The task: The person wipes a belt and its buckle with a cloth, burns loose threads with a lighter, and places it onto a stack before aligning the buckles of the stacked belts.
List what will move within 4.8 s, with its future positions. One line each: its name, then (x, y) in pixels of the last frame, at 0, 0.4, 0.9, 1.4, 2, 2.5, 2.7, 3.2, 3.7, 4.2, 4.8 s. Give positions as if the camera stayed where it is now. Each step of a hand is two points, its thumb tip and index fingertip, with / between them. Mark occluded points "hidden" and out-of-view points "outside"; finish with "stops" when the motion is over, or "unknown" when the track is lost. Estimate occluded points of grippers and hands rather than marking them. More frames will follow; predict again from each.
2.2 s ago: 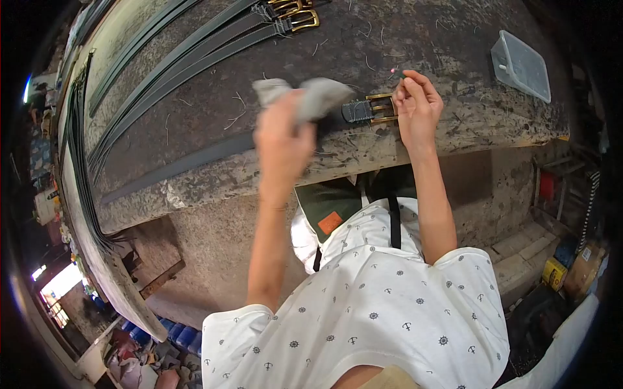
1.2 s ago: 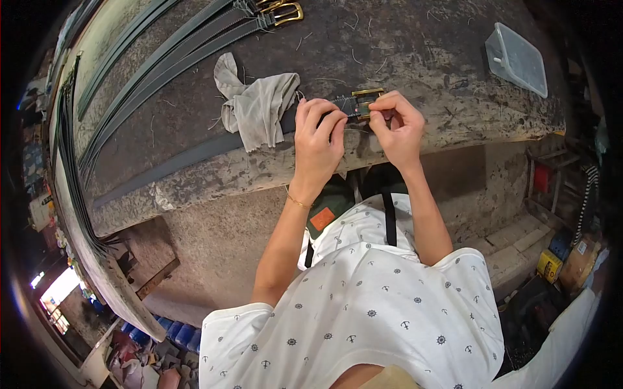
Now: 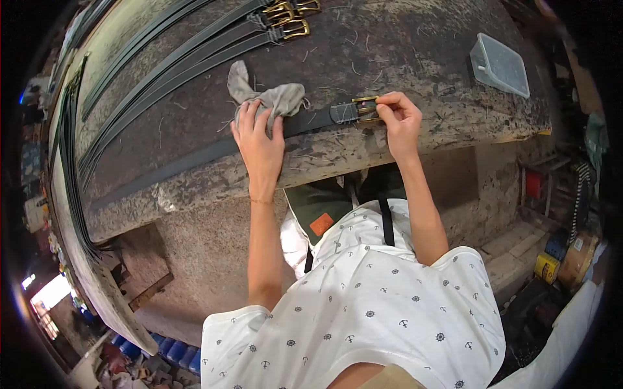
grey cloth: (267, 99) (332, 105) (261, 103) stops
small lighter stick with glowing tip: (369, 105) (411, 93) (405, 94) (384, 98) (358, 110) (355, 109) (354, 109) (355, 108) (343, 129) (344, 130) (353, 119)
left hand: (271, 122)/(263, 111) (337, 130)/(340, 112) (339, 132)/(338, 117) (345, 119)/(343, 114) (347, 117)/(344, 111) (347, 116)/(345, 116) (347, 116)/(345, 116) (343, 118)/(343, 117) (328, 133)/(325, 132) (336, 143)/(336, 137) (316, 139)/(314, 134)
right hand: (378, 102)/(377, 101) (419, 95)/(417, 93) (414, 97)/(412, 93) (395, 93)/(394, 91) (366, 103)/(365, 102) (364, 108)/(363, 105) (363, 108)/(363, 105) (364, 108)/(363, 104) (353, 125)/(355, 122) (353, 126)/(356, 122) (359, 119)/(360, 116)

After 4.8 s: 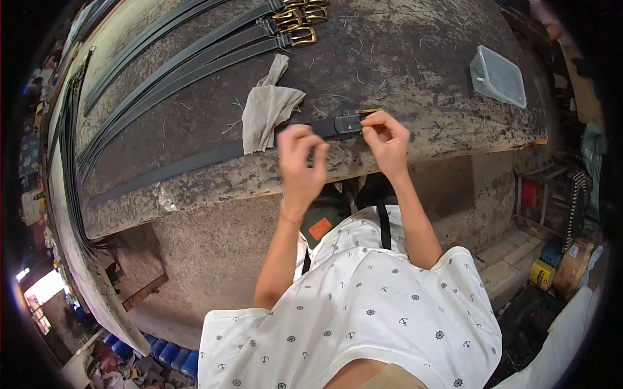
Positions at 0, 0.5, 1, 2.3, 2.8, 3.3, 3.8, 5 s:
grey cloth: (269, 106) (330, 111) (333, 102) (341, 101) stops
small lighter stick with glowing tip: (356, 126) (416, 97) (413, 97) (474, 151) (467, 145) (480, 141) (474, 143) (486, 142)
left hand: (321, 144)/(320, 139) (350, 152)/(350, 127) (359, 138)/(363, 114) stops
right hand: (363, 126)/(364, 124) (421, 102)/(421, 93) (423, 101)/(415, 94) (477, 148)/(479, 147) (473, 147)/(475, 149) (485, 143)/(480, 139) (481, 144)/(477, 142) (486, 147)/(485, 144)

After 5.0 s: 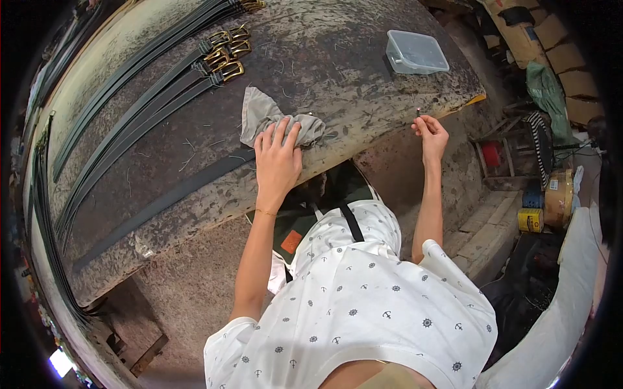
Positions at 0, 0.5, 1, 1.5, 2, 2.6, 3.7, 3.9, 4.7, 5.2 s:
small lighter stick with glowing tip: (419, 113) (411, 117) (413, 115) (422, 117) (406, 122) (417, 121) (426, 112) (442, 94) (437, 68) (437, 67)
right hand: (419, 117)/(418, 115) (417, 118)/(416, 117) (416, 119)/(416, 116) (426, 123)/(428, 119) (411, 125)/(413, 123) (422, 121)/(419, 119) (430, 111)/(429, 109) (442, 94)/(445, 90) (437, 63)/(438, 61) (437, 64)/(436, 60)

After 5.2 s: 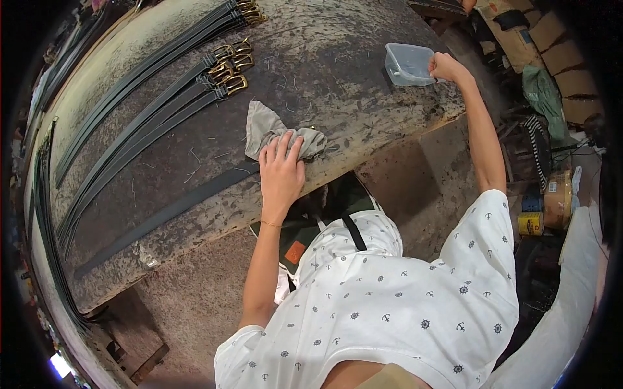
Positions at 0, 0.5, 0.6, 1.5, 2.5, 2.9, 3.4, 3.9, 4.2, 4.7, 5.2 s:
grey cloth: (278, 130) (277, 132) (274, 134) (189, 154) stops
dark grey belt with brass buckle: (193, 196) (193, 196) (193, 196) (181, 206) (169, 203) (160, 212) (148, 138) (149, 86) (172, 80) (170, 86) (149, 92)
left hand: (297, 161)/(299, 138) (293, 161)/(296, 144) (281, 159)/(283, 148) (279, 157)/(281, 147) (295, 185)/(290, 181) (197, 199)/(207, 184) (59, 260)/(59, 254) (55, 150)/(55, 153) (76, 152)/(74, 161) (82, 151)/(73, 163) (87, 143)/(83, 158)
right hand: (434, 75)/(433, 71) (412, 59)/(414, 55) (377, 93)/(377, 86) (305, 147)/(303, 143) (300, 155)/(304, 152) (300, 156)/(309, 157) (321, 36)/(323, 37) (284, 11)/(284, 15) (278, 12)/(285, 15) (264, 16)/(279, 23) (263, 21)/(271, 17)

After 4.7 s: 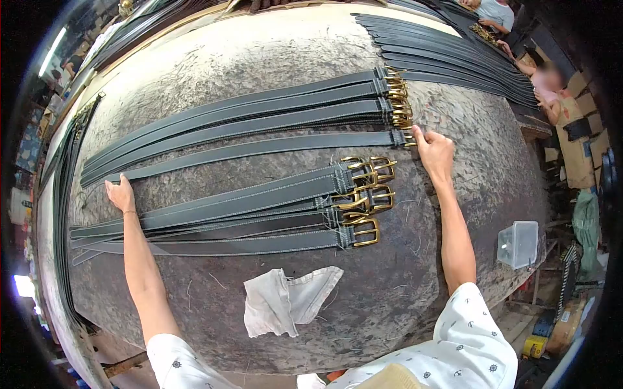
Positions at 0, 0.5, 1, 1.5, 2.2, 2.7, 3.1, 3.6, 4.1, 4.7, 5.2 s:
dark grey belt with brass buckle: (255, 148) (219, 154) (213, 153) (218, 150) (205, 154) (209, 154) (213, 153) (261, 143) (267, 142) (211, 150) (211, 150)
dark grey belt with brass buckle: (224, 248) (224, 248) (224, 248) (224, 248) (224, 248) (224, 248) (224, 248) (224, 248) (224, 248) (224, 248) (186, 277)
left hand: (120, 173)/(105, 180) (126, 175)/(119, 186) (129, 172)/(116, 180) (128, 169)/(117, 173) (136, 163)/(131, 152) (137, 163)/(132, 150) (135, 162)/(121, 160) (139, 158)/(129, 152) (132, 162)/(114, 167) (259, 258)/(235, 236) (253, 285)/(244, 280)
right hand: (416, 126)/(426, 143) (411, 131)/(418, 126) (412, 142)/(416, 132) (409, 142)/(417, 134) (407, 140)/(416, 135) (407, 141)/(416, 135) (408, 140)/(416, 134) (405, 144)/(417, 135) (404, 145)/(417, 135) (430, 128)/(429, 125) (369, 275)/(377, 252)

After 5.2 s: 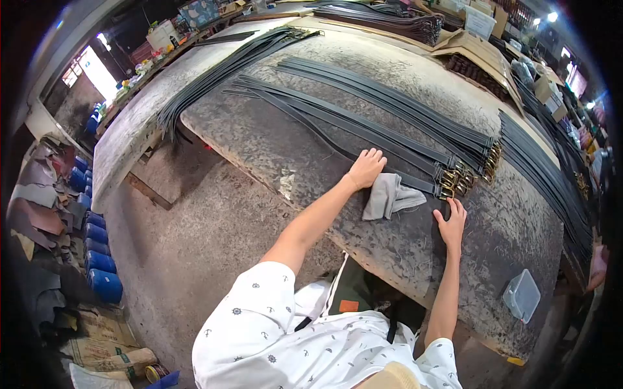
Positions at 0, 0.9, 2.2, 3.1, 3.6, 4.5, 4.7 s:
grey cloth: (391, 196) (412, 250) (317, 190) (313, 184) (318, 183) (305, 154) (303, 154)
dark grey belt with brass buckle: (336, 148) (348, 173) (394, 224) (437, 245) stops
small lighter stick with glowing tip: hidden hidden hidden (524, 315) (530, 307) (477, 310) (474, 313)
left hand: (382, 171)/(381, 164) (404, 257)/(405, 246) (341, 185)/(325, 183) (346, 170)/(339, 166) (329, 166)/(324, 155) (310, 149)/(297, 135) (308, 151)/(294, 138)
right hand: (439, 211)/(449, 203) (438, 216)/(446, 203) (461, 268)/(464, 264) (524, 314)/(528, 310) (532, 303)/(532, 302) (480, 311)/(481, 307) (474, 314)/(477, 310)

